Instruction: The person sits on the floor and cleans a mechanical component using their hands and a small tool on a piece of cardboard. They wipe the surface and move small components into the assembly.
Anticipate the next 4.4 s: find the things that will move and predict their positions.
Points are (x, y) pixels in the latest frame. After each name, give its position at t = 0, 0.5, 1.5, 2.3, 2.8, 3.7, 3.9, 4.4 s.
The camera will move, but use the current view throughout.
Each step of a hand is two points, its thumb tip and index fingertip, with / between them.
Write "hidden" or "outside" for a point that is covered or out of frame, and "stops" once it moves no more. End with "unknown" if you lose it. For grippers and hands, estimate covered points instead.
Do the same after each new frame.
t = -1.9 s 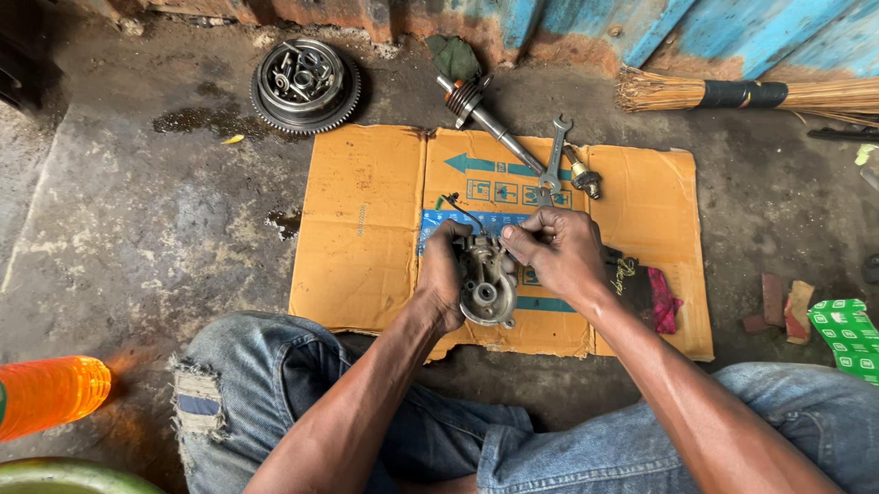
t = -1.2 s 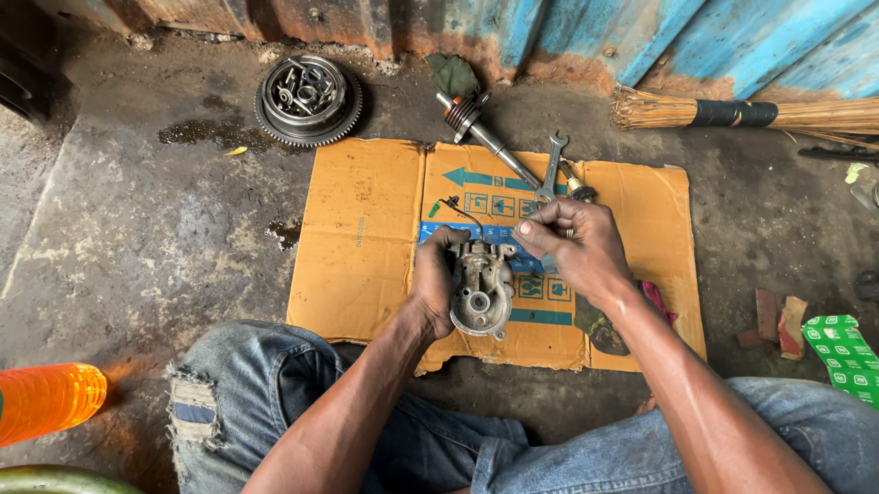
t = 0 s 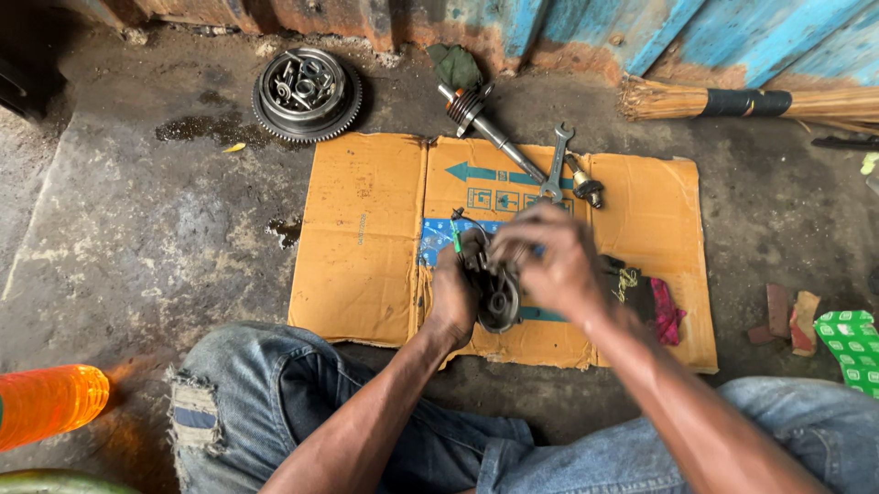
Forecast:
grey cast metal housing with green-tipped wire: (493, 288) (495, 281) (484, 271) (476, 265) (471, 272) (473, 271) (477, 269) (475, 259)
left hand: (466, 243)/(487, 253) (468, 245)/(503, 228) (467, 234)/(492, 236) (467, 235)/(488, 233) (457, 236)/(479, 242) (463, 234)/(484, 242) (461, 232)/(475, 251) (461, 228)/(483, 233)
right hand: (502, 247)/(493, 245) (532, 212)/(529, 204) (495, 248)/(503, 252) (487, 249)/(488, 253) (479, 250)/(484, 255) (486, 243)/(487, 248) (490, 240)/(492, 248) (485, 245)/(488, 257)

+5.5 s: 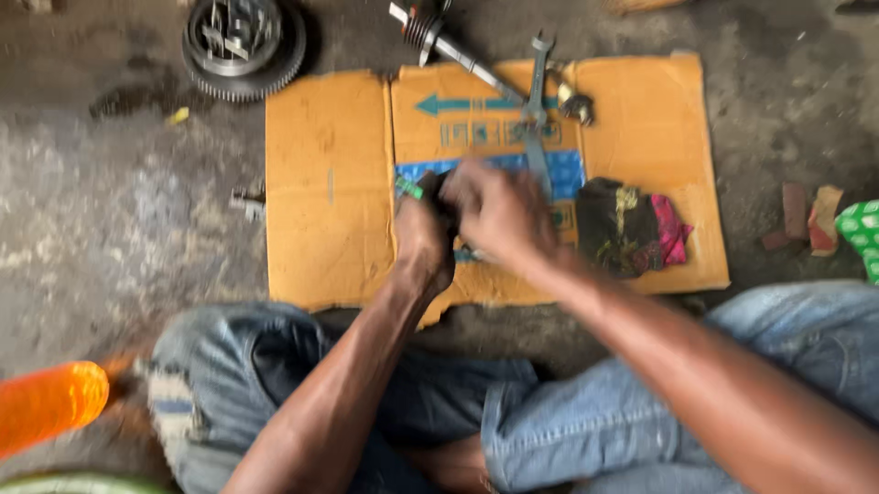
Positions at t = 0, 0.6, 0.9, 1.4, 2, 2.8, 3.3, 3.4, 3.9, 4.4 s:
grey cast metal housing with green-tipped wire: (448, 209) (501, 230) (497, 231) (487, 237) (495, 252) (482, 242) (486, 227) (484, 224) (475, 218) (481, 214)
small folded piece of sandpaper: hidden (494, 186) (491, 187) hidden hidden hidden (494, 176) (480, 173) hidden hidden
left hand: (435, 177)/(464, 175) (464, 158)/(496, 168) (450, 165)/(486, 171) (432, 189)/(464, 173) (450, 178)/(496, 174) (438, 160)/(496, 180) (447, 159)/(479, 168) (447, 156)/(477, 160) (450, 177)/(459, 157) (451, 169)/(462, 150)
right hand: (483, 152)/(484, 158) (490, 169)/(485, 163) (489, 178)/(484, 172) (462, 208)/(456, 201) (470, 205)/(461, 198) (481, 190)/(464, 193) (488, 165)/(489, 150) (481, 173)/(478, 158) (473, 184)/(476, 182) (475, 181)/(475, 180)

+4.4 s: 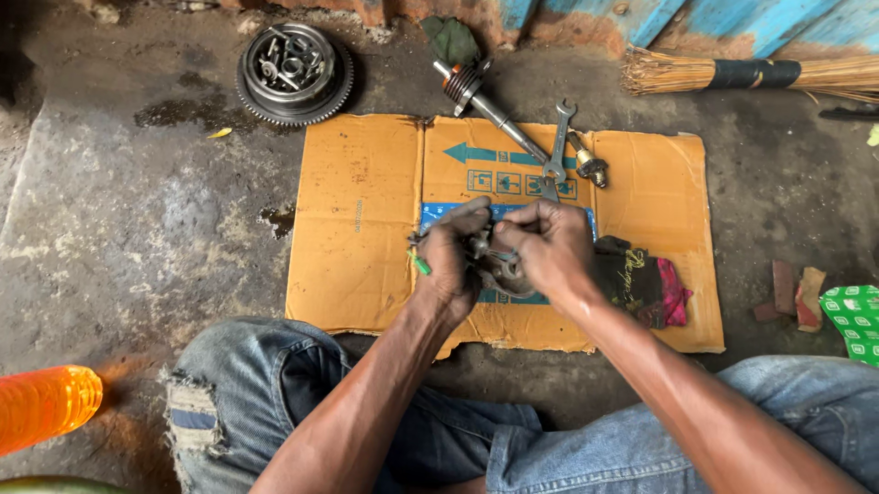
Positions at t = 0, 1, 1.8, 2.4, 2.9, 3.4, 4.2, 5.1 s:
grey cast metal housing with green-tipped wire: (499, 265) (483, 266) (495, 270) (492, 277) (490, 276) (484, 275) (500, 268) (499, 276)
small folded piece of sandpaper: hidden hidden (504, 227) (500, 238) hidden hidden (499, 235) (494, 248)
left hand: (474, 218)/(486, 200) (453, 229)/(482, 212) (457, 223)/(483, 205) (448, 229)/(485, 219) (454, 227)/(484, 216) (451, 224)/(484, 218) (465, 218)/(488, 217) (464, 223)/(489, 215)
right hand: (497, 232)/(497, 231) (488, 240)/(488, 230) (500, 230)/(502, 201) (490, 252)/(489, 235) (490, 247)/(490, 232) (483, 250)/(482, 240) (499, 232)/(497, 219) (517, 235)/(486, 244)

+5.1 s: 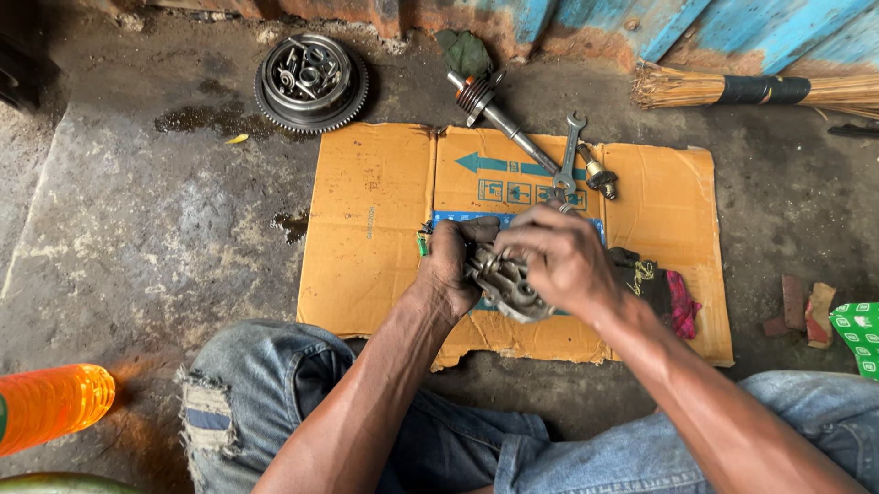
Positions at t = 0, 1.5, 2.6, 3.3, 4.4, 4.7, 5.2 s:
small folded piece of sandpaper: (503, 255) (528, 225) hidden (506, 244) (510, 236) (515, 236) (509, 246)
left hand: (473, 229)/(497, 222) (496, 226)/(498, 214) (483, 229)/(482, 215) (485, 222)/(482, 210) (484, 227)/(479, 216) (482, 228)/(482, 218) (484, 231)/(483, 223)
right hand: (526, 243)/(495, 251) (534, 221)/(531, 210) (525, 255)/(500, 255) (514, 245)/(503, 236) (500, 249)/(501, 241) (501, 252)/(501, 239) (498, 258)/(497, 248)

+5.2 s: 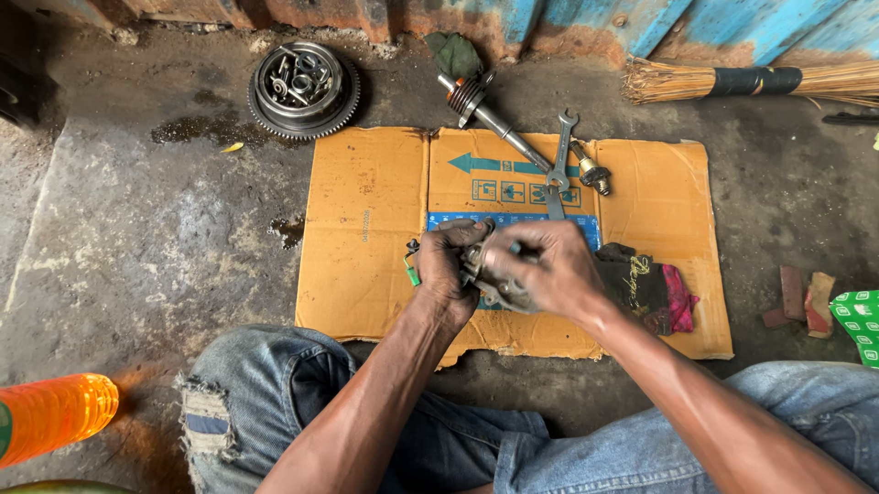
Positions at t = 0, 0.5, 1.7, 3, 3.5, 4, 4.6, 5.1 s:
grey cast metal housing with green-tipped wire: (496, 277) (497, 275) (489, 282) (485, 268) (490, 297) (489, 288) (473, 296) (475, 299)
small folded piece of sandpaper: (500, 247) (508, 231) (490, 258) (516, 243) (501, 260) (514, 248) (496, 258) (502, 262)
left hand: (475, 233)/(474, 225) (476, 225)/(475, 221) (475, 229)/(479, 224) (454, 221)/(458, 201) (478, 245)/(499, 237) (456, 233)/(482, 224) (468, 261)/(491, 265) (469, 265)/(483, 267)
right hand: (489, 260)/(488, 249) (498, 243)/(496, 229) (484, 267)/(481, 251) (507, 252)/(510, 244) (503, 275)/(493, 263) (507, 259)/(505, 246) (495, 268)/(497, 251) (501, 273)/(494, 257)

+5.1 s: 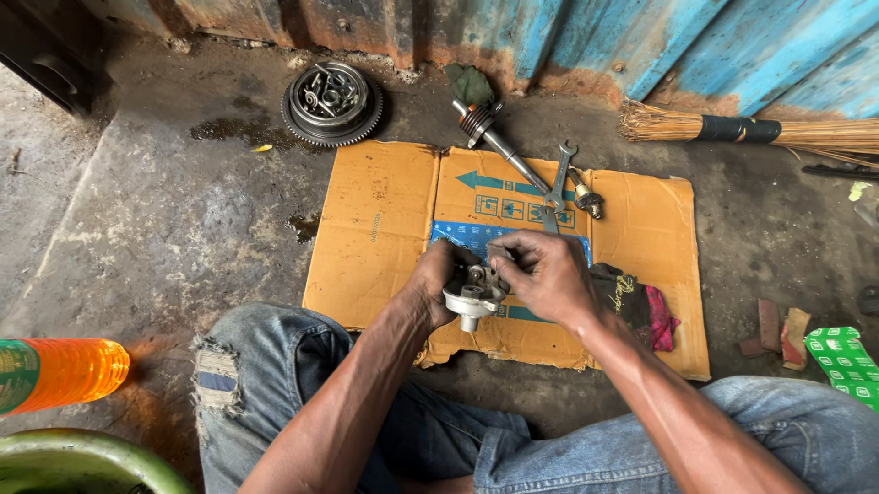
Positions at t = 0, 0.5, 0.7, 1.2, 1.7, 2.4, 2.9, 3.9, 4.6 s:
grey cast metal housing with green-tipped wire: (474, 290) (473, 290) (471, 289) (473, 295) (471, 297) (464, 290) (464, 293) (467, 295) (473, 311)
small folded piece of sandpaper: (500, 254) (507, 257) (498, 251) (504, 267) (507, 276) (505, 260) (510, 274) (503, 264) (505, 295)
left hand: (471, 258)/(484, 261) (466, 260)/(476, 260) (467, 259)/(479, 260) (470, 259)/(480, 262) (471, 261)/(481, 263) (462, 240)/(472, 247) (475, 256)/(480, 259) (468, 258)/(473, 237) (474, 269)/(478, 251)
right hand: (498, 263)/(494, 249) (496, 270)/(494, 259) (497, 261)/(495, 248) (501, 277)/(494, 264) (503, 281)/(496, 272) (499, 269)/(487, 251) (501, 279)/(497, 273) (498, 272)/(491, 263) (504, 307)/(490, 301)

